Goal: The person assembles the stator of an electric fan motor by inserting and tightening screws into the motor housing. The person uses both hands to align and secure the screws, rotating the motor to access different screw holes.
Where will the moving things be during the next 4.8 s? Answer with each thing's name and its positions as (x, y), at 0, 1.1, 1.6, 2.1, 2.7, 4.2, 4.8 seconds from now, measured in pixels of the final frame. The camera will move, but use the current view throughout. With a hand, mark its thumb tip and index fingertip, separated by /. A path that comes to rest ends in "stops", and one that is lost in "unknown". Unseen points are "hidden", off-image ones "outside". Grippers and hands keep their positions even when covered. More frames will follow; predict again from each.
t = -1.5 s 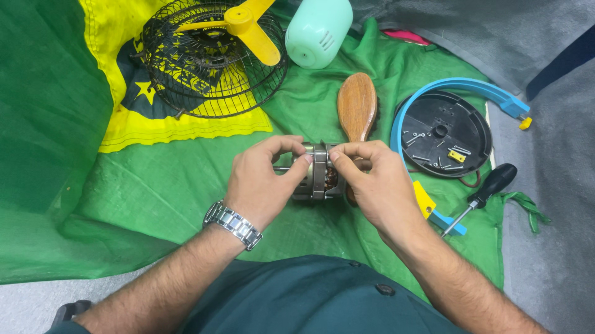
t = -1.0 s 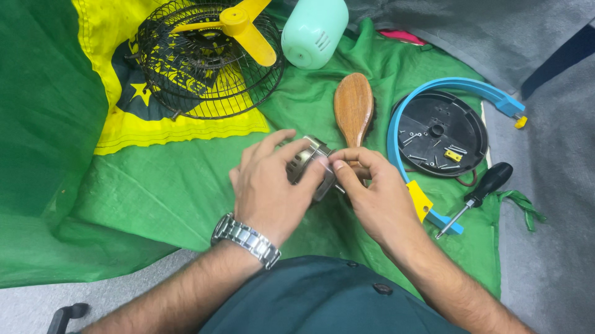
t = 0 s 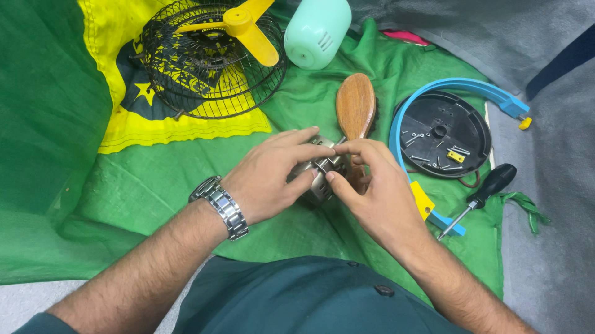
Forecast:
small metal nut: hidden hidden hidden hidden (333, 144) (330, 161) (328, 160)
left hand: (313, 172)/(331, 145) (314, 175)/(297, 160) (313, 176)/(297, 163) (313, 178)/(297, 165) (315, 179)/(298, 165) (312, 178)/(300, 171) (312, 179)/(298, 173)
right hand: (332, 176)/(340, 147) (341, 169)/(341, 161) (422, 142)/(424, 132) (422, 141)/(425, 134) (340, 144)/(339, 142) (334, 163)/(335, 162) (333, 157)/(332, 158)

